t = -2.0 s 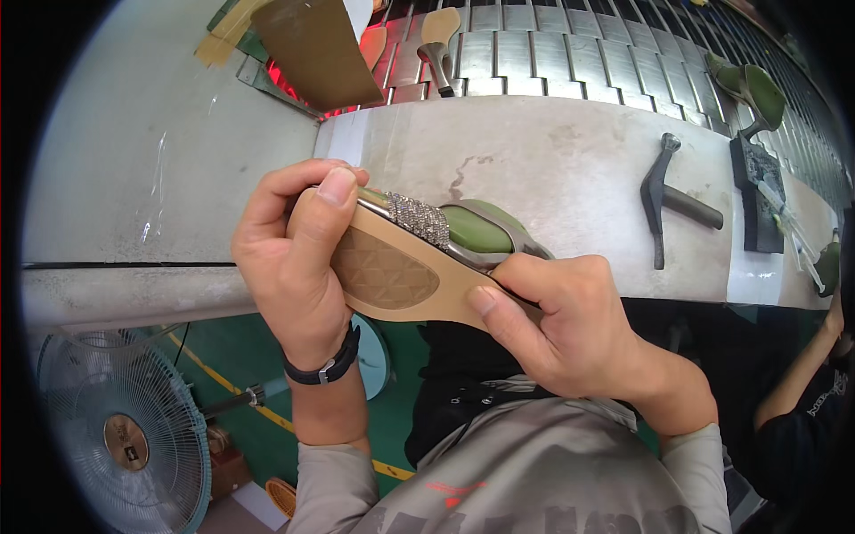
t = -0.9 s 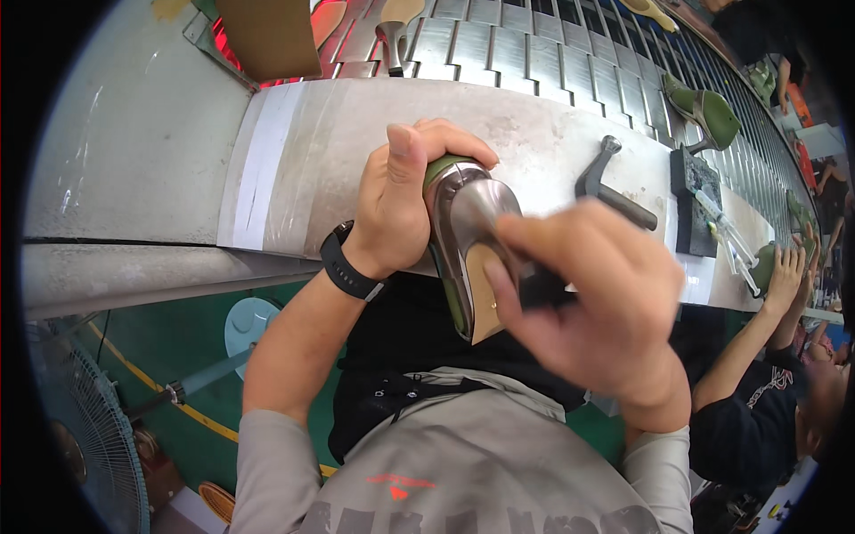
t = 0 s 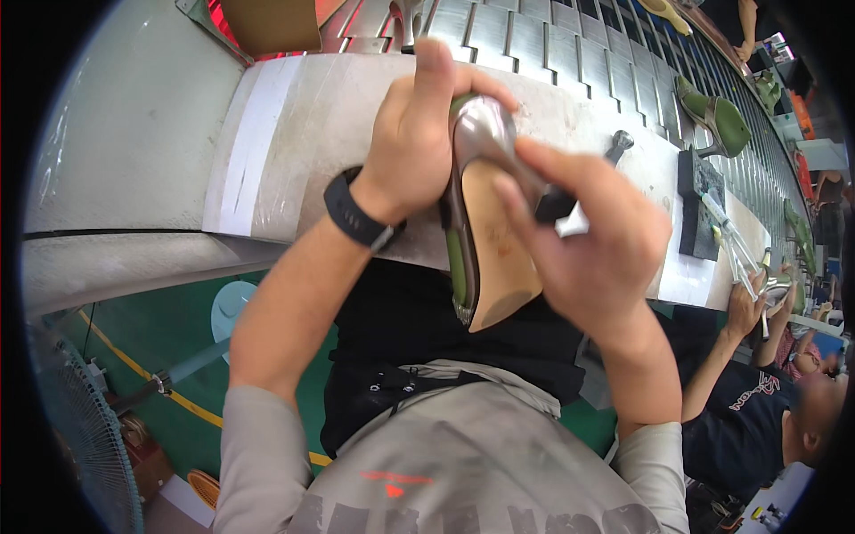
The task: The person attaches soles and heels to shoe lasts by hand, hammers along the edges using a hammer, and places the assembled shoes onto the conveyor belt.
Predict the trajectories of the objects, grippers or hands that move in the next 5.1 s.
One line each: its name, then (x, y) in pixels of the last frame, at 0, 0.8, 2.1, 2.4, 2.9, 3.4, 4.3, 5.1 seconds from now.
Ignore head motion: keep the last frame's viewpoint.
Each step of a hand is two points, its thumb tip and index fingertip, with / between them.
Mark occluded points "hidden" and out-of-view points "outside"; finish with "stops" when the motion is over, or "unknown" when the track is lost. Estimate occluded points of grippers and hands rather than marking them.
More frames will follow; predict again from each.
green shoe last with rhinestone sandal and metallic heel: (488, 220) (491, 213) (495, 215) (497, 218) (499, 216) (503, 213) (460, 205) (477, 191)
left hand: (426, 31)/(511, 109) (496, 53)/(530, 105) (521, 63)/(541, 110) (530, 61)/(541, 108) (530, 72)/(541, 110) (535, 69)/(533, 105) (452, 277)/(437, 186) (474, 259)/(460, 201)
right hand: (509, 183)/(527, 143) (509, 161)/(535, 121) (496, 170)/(492, 178) (482, 175)/(490, 177) (491, 196)/(498, 164) (502, 233)/(513, 167) (479, 224)/(490, 152) (490, 230)/(514, 145)

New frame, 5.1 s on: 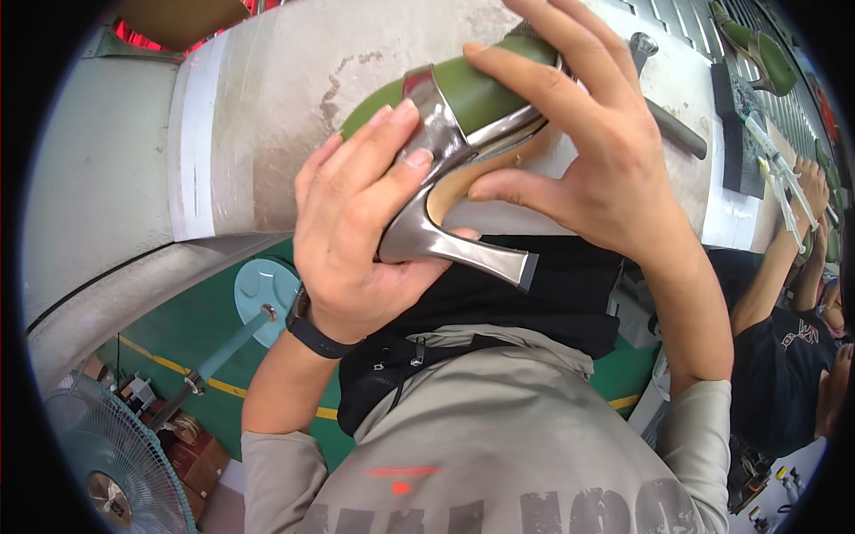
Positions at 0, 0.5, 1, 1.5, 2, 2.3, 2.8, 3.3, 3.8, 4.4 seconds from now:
green shoe last with rhinestone sandal and metallic heel: (454, 127) (456, 127) (461, 127) (462, 113) (470, 118) (476, 116) (481, 121) (507, 113) (532, 128) (536, 117)
dark cobbler's hammer: (644, 100) (644, 100) (644, 100) (644, 100) (644, 100) (644, 100) (644, 100) (631, 108) (743, 112) (715, 140)
left hand: (469, 215)/(429, 147) (450, 196)/(425, 129) (443, 177)/(434, 140) (451, 158)/(438, 93) (442, 195)/(434, 55) (450, 195)/(443, 55) (481, 203)/(446, 55) (552, 132)/outside (547, 170)/(556, 21) (543, 172)/(560, 10)
right hand: (483, 176)/(492, 53) (491, 133)/(491, 60) (493, 148)/(488, 55) (510, 138)/(484, 37) (535, 150)/(518, 36) (558, 140)/(529, 35) (514, 158)/(493, 33) (665, 140)/(646, 81) (702, 88)/(682, 62) (655, 138)/(648, 87)

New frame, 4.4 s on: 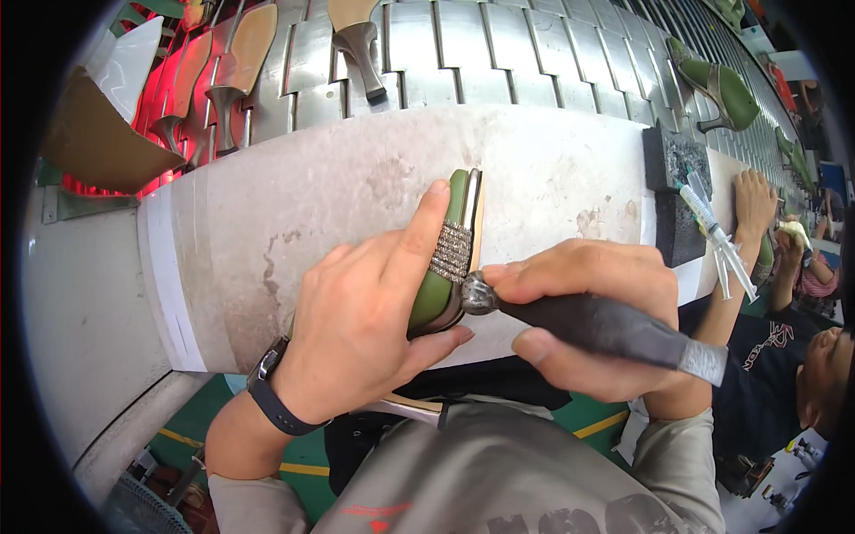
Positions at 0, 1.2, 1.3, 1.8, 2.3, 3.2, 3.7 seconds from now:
green shoe last with rhinestone sandal and metallic heel: (427, 300) (428, 308) (418, 309) (389, 312) (390, 310) (390, 303) (384, 317)
dark cobbler's hammer: (588, 323) (467, 429) (460, 431) (449, 433) (432, 448) (470, 396) (472, 442)
left hand: (446, 329)/(442, 175) (431, 317)/(425, 184) (428, 320)/(423, 186) (402, 313)/(393, 250) (401, 310)/(390, 250) (397, 311)/(381, 248) (380, 296)/(377, 242)
right hand: (519, 336)/(513, 293) (442, 384)/(446, 363) (434, 382)/(436, 361) (420, 411)/(412, 381) (405, 413)/(390, 390) (427, 402)/(408, 364) (436, 424)/(439, 390)

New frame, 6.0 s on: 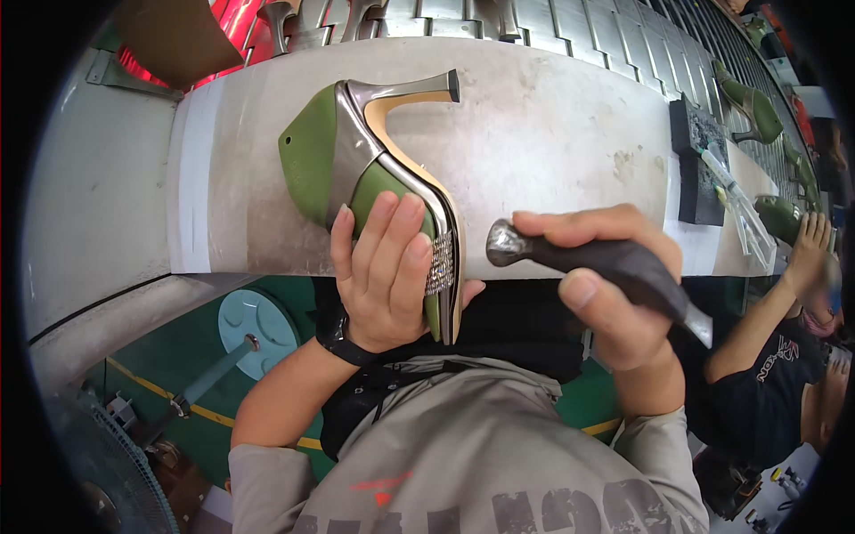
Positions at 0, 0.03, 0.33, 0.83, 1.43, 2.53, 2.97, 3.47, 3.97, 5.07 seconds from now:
green shoe last with rhinestone sandal and metallic heel: (374, 187) (374, 186) (373, 184) (377, 186) (390, 178) (377, 211) (378, 187) (377, 197) (389, 190) (389, 193)
dark cobbler's hammer: (608, 260) (612, 252) (582, 216) (583, 348) (715, 297) (469, 70) (567, 179) (627, 245) (731, 287) (581, 139)
left hand: (476, 280)/(419, 228) (478, 282)/(417, 230) (473, 276)/(422, 246) (439, 266)/(430, 236) (490, 285)/(439, 231) (451, 287)/(445, 266) (435, 251)/(455, 158) (421, 259)/(432, 157) (432, 252)/(440, 155) (416, 281)/(417, 143)
right hand: (556, 283)/(551, 229) (567, 269)/(560, 213) (530, 269)/(509, 213) (500, 334)/(487, 293) (779, 362)/(755, 242) (424, 106)/(423, 112) (635, 135)/(569, 136) (709, 233)/(637, 201) (739, 299)/(688, 272) (617, 118)/(563, 101)

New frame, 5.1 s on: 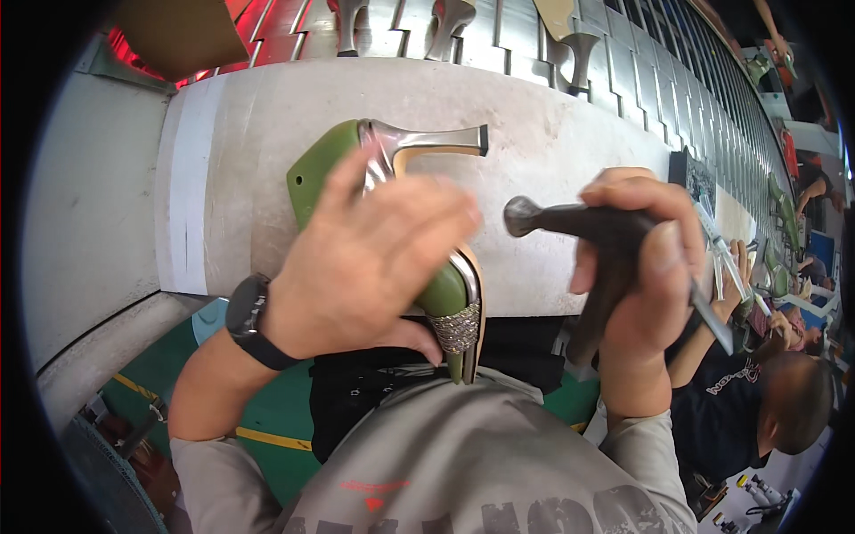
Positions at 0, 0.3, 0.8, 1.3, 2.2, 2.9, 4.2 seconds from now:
green shoe last with rhinestone sandal and metallic heel: (407, 240) (402, 244) (400, 230) (401, 239) (403, 234) (382, 365) (429, 422)
dark cobbler's hammer: (615, 234) (565, 179) (489, 116) (520, 140) (489, 120) (582, 176) (582, 176)
left hand: (426, 323)/(446, 197) (420, 309)/(351, 102) (427, 317)/(361, 104) (426, 314)/(361, 107) (405, 288)/(358, 112) (239, 297)/(393, 244) (355, 378)/(438, 334)
right hand: (652, 226)/(604, 189) (571, 101)/(516, 144) (462, 27)/(449, 93) (485, 61)/(474, 123) (468, 78)/(450, 115) (542, 361)/(549, 341) (476, 444)/(476, 434)

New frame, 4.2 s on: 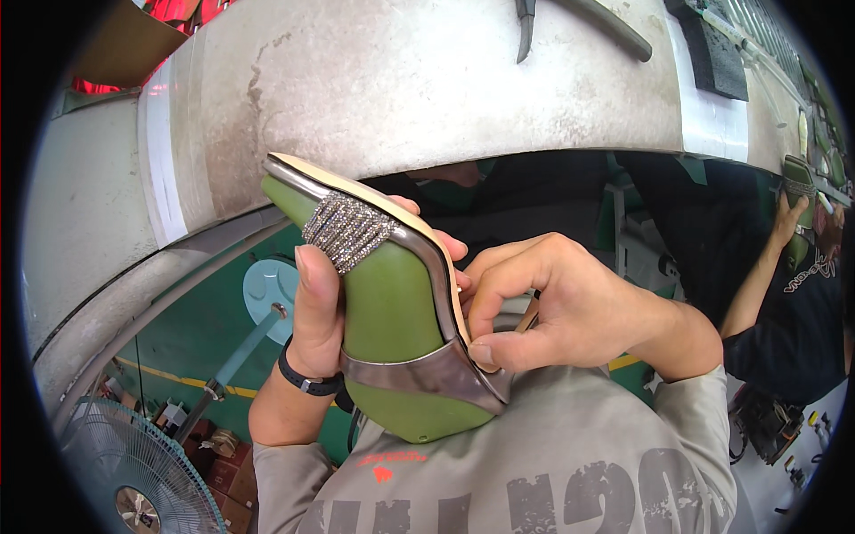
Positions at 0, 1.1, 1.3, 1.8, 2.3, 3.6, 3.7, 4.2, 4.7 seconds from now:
green shoe last with rhinestone sandal and metallic heel: (401, 314) (366, 246) (356, 224) (379, 228) (373, 226) (332, 226) (292, 195) (126, 165) hidden
clear glue syringe with green tip: (741, 40) (741, 40) (750, 57) (557, 325) (534, 335) (755, 54) (742, 47) stops
left hand: (265, 243)/(410, 198) (312, 319)/(396, 173) (295, 269)/(386, 149) (335, 295)/(405, 182) (334, 296)/(393, 172) (242, 302)/(351, 154) (201, 290)/(300, 140) (88, 207)/(84, 177) unknown
right hand: (485, 350)/(487, 336) (697, 97)/(692, 72) (734, 50)/(727, 31) (625, 517)/(572, 384) outside/(555, 397) unknown

